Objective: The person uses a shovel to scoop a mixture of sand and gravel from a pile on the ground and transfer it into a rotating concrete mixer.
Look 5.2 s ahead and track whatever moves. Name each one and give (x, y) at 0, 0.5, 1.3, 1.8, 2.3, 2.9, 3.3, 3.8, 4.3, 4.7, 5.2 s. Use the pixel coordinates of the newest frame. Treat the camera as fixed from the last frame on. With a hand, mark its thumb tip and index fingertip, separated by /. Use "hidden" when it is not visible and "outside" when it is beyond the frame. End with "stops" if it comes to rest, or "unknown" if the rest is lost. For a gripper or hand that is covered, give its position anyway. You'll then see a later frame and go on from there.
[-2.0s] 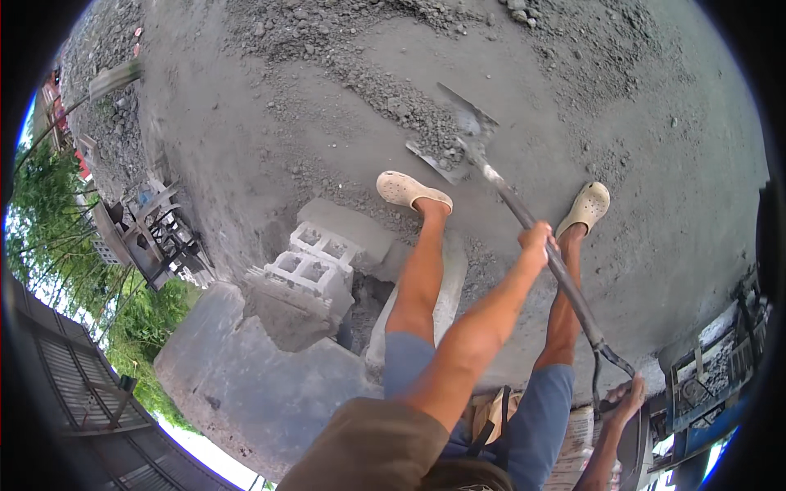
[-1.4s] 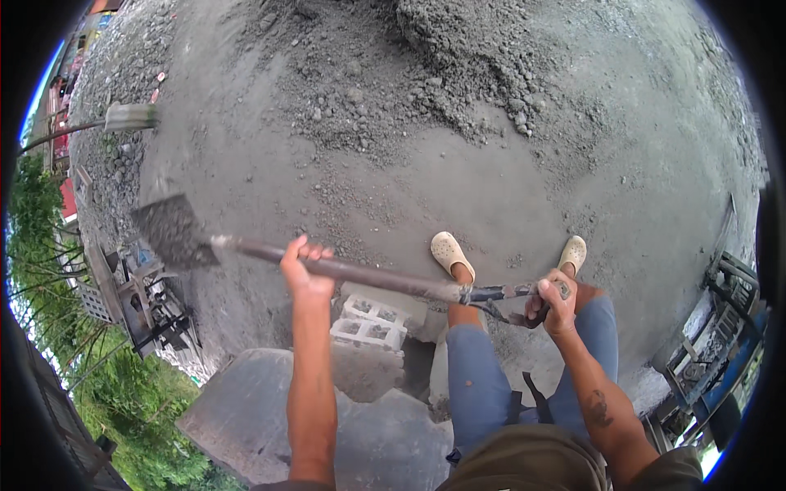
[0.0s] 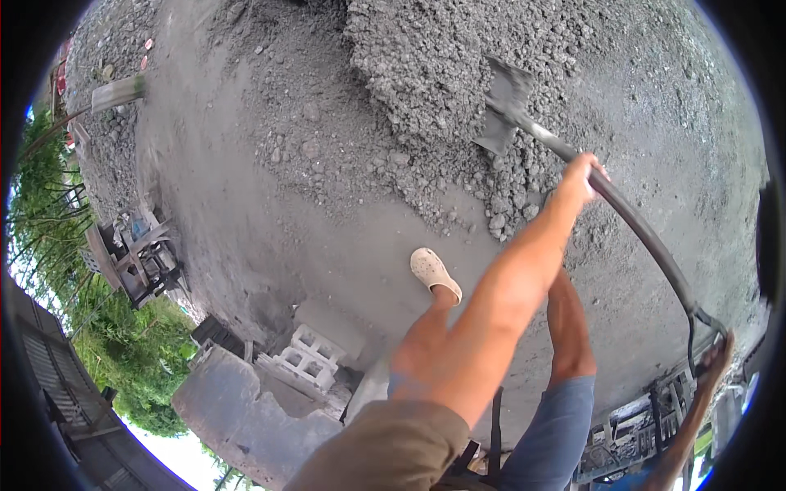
metal shovel with D-handle: (608, 191) (416, 291) outside (535, 379) (615, 274) (499, 292) (279, 453) outside (537, 371) (508, 295) (425, 292)
left hand: (584, 154)/(583, 160) (388, 242)/(384, 247) outside (490, 323)/(481, 332) (634, 284)/(632, 284) (493, 247)/(489, 248) (230, 404)/(232, 408) outside (538, 339)/(535, 343) (502, 260)/(501, 262) (413, 245)/(412, 246)
right hand: (728, 322)/(717, 337) (613, 373)/(602, 385) outside (638, 413)/(633, 417) (681, 380)/(675, 383) (602, 390)/(592, 399) (482, 480)/(490, 475) outside (614, 446)/(607, 451) (601, 399)/(592, 406) (535, 396)/(528, 400)

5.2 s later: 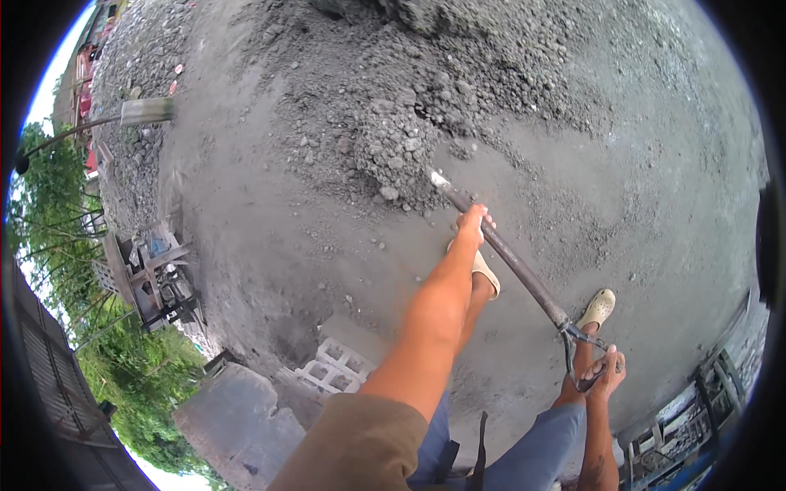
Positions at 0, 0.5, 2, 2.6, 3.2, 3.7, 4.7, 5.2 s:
metal shovel with D-handle: (496, 242) (232, 413) (485, 308) (405, 258) outside outside (530, 6) (575, 77)
left hand: (481, 207)/(480, 207) (205, 374)/(211, 382) (487, 279)/(486, 281) (399, 219)/(399, 220) (202, 471)/(210, 478) (177, 435)/(190, 443) outside (529, 50)/(530, 58)
right hand: (615, 348)/(606, 359) outside (553, 433)/(543, 444) (494, 358)/(492, 369) outside outside (728, 121)/(729, 143) unknown

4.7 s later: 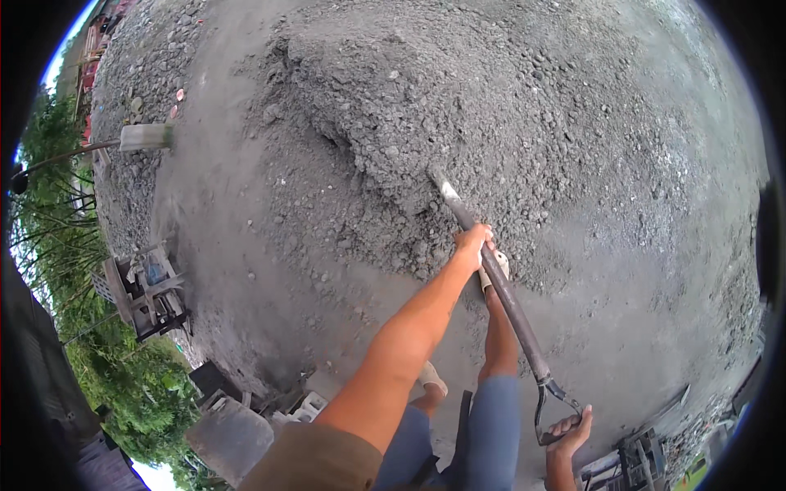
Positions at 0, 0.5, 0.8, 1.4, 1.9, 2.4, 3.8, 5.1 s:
metal shovel with D-handle: (495, 273) (483, 371) (353, 461) outside (506, 431) (506, 276) outside (533, 295)
left hand: (487, 231)/(485, 233) (472, 323)/(470, 329) (327, 431)/(326, 432) outside (501, 383)/(497, 386) (485, 224)/(483, 226) outside (513, 254)/(512, 255)
right hand: (594, 409)/(577, 424) (592, 469)/(579, 476) outside outside outside (638, 404)/(620, 425) outside (630, 378)/(620, 391)

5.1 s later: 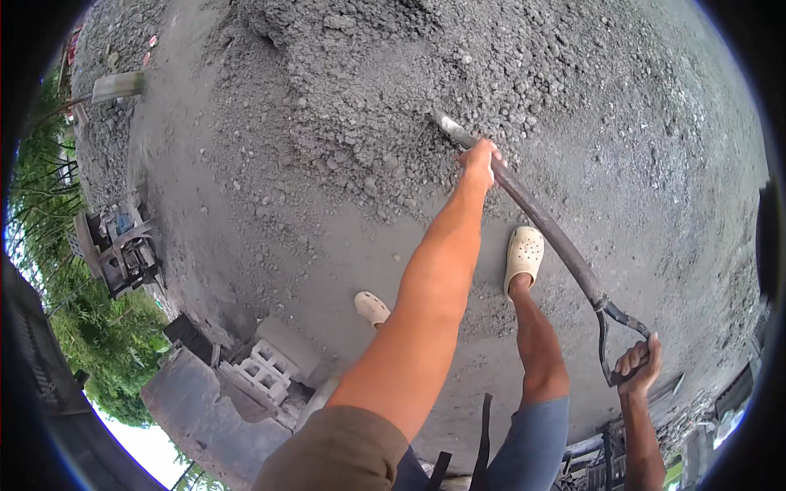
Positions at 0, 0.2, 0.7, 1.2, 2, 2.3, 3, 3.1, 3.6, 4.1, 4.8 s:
metal shovel with D-handle: (518, 194) (507, 208) (353, 422) outside (425, 432) (478, 393) (456, 305) (443, 329) (218, 486) outside (441, 431)
left hand: (488, 145)/(488, 146) (484, 157)/(482, 157) (320, 344)/(322, 342) (168, 474)/(175, 479) (434, 373)/(426, 374) (490, 367)/(488, 369) (464, 253)/(464, 254) (446, 272)/(446, 274) (176, 439)/(180, 441) outside (453, 399)/(452, 401)
right hand: (658, 336)/(644, 355) (635, 333)/(624, 348) outside outside outside outside (485, 414)/(477, 419) (495, 434)/(487, 439) outside outside outside

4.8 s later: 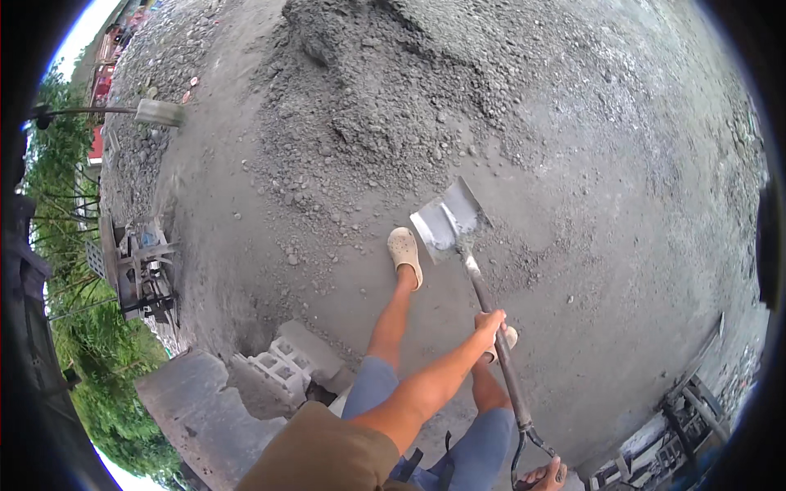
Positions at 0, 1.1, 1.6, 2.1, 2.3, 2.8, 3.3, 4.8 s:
metal shovel with D-handle: (499, 340) (431, 244) (186, 444) (214, 460) (333, 371) (469, 327) (395, 209) (165, 400)
left hand: (503, 314)/(502, 317) (422, 212)/(420, 214) (155, 408)/(158, 416) (175, 414)/(176, 421) (306, 308)/(301, 315) (477, 308)/(474, 309) (397, 188)/(396, 187) (151, 378)/(155, 381)
right hand: (560, 458)/(546, 469) (539, 332)/(537, 346) (266, 467)/(292, 466) (383, 490)/(408, 482) (507, 445)/(513, 453) (531, 450)/(521, 458) (449, 283)/(445, 294) (330, 480)/(357, 479)

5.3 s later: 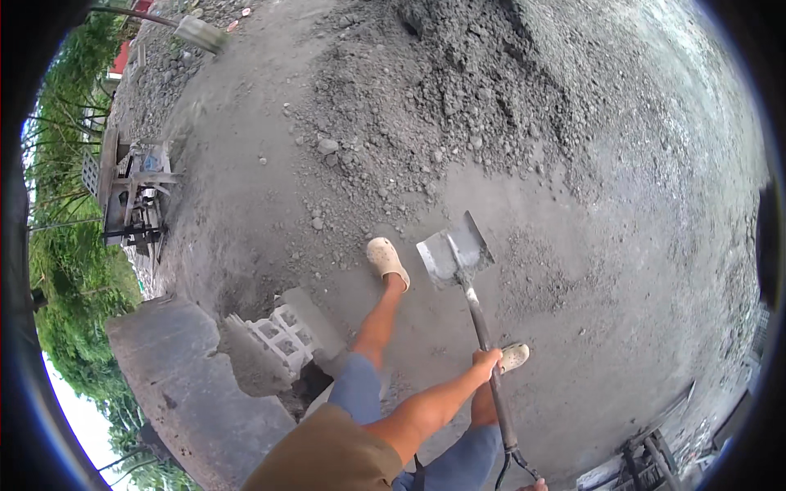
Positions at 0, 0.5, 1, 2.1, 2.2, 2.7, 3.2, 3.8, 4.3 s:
metal shovel with D-handle: (493, 371) (401, 184) (408, 213) (196, 466) (191, 423) (315, 255) (329, 321) (341, 319) (287, 202)
left hand: (502, 351)/(498, 354) (409, 169)/(409, 169) (413, 193)/(413, 193) (160, 417)/(162, 416) (164, 370)/(165, 370) (352, 366)/(382, 365) (331, 417)/(341, 419) (322, 424)/(338, 423) (262, 298)/(278, 296)
right hand: (544, 480)/(531, 490) (444, 276)/(429, 286) (453, 302)/(444, 313) outside outside (381, 309)/(381, 320) (333, 281)/(345, 290) (339, 303)/(342, 305) (304, 172)/(305, 172)

